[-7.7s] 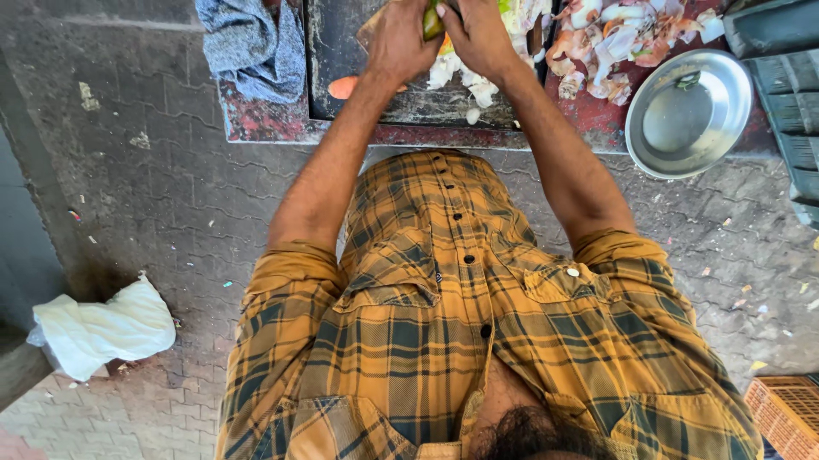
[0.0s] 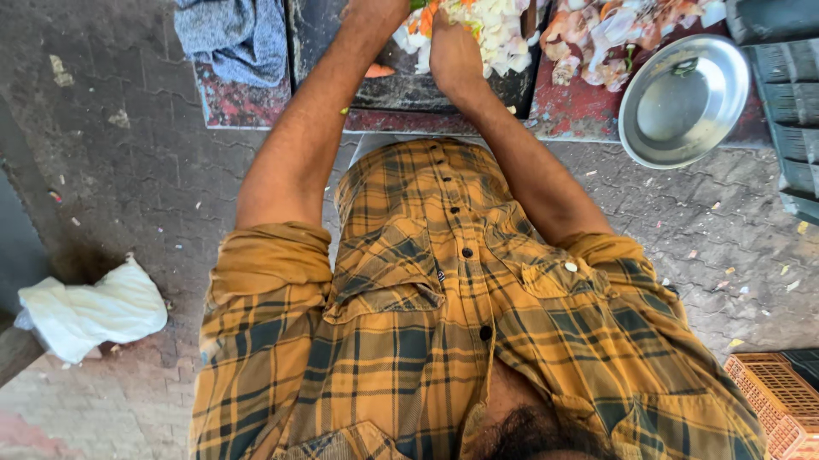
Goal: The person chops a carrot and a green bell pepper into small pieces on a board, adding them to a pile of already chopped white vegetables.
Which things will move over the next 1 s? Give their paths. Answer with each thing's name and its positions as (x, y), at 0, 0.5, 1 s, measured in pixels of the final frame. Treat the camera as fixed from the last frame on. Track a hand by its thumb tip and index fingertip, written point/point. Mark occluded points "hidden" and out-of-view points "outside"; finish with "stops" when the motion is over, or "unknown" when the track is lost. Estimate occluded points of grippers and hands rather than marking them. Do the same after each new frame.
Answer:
right hand: (440, 28)/(443, 20) (438, 20)/(438, 26) (445, 11)/(445, 8)

